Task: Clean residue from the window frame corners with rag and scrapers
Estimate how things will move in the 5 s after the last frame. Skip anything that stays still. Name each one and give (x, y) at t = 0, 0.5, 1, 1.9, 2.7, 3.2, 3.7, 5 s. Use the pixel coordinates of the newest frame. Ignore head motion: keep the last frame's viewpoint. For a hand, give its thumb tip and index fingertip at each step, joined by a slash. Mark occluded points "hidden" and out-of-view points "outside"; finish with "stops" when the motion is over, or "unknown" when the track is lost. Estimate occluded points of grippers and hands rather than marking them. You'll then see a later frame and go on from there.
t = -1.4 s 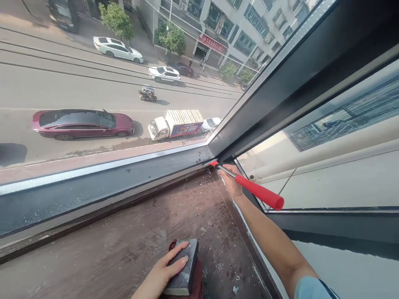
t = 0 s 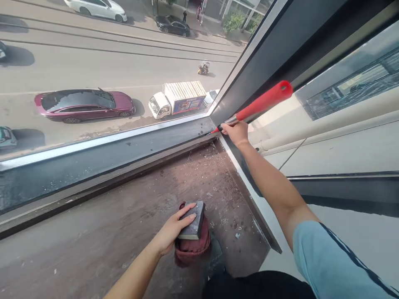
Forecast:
red-handled scraper: (249, 110) (244, 111) (237, 113) (245, 121) (255, 131) (254, 142) (249, 149) (191, 176)
grey sanding block with dark red rag: (192, 233) (194, 235) (193, 235) (194, 234) (194, 234) (197, 235) (193, 236) (178, 222)
left hand: (196, 214)/(196, 206) (197, 216)/(197, 208) (196, 217)/(195, 208) (197, 216)/(196, 207) (197, 216)/(197, 207) (201, 217)/(200, 208) (197, 217)/(197, 209) (174, 189)/(182, 197)
right hand: (224, 126)/(225, 128) (224, 124)/(232, 124) (223, 124)/(230, 123) (225, 128)/(230, 128) (229, 138)/(232, 136) (233, 148)/(230, 146) (232, 150)/(226, 147) (209, 162)/(205, 160)

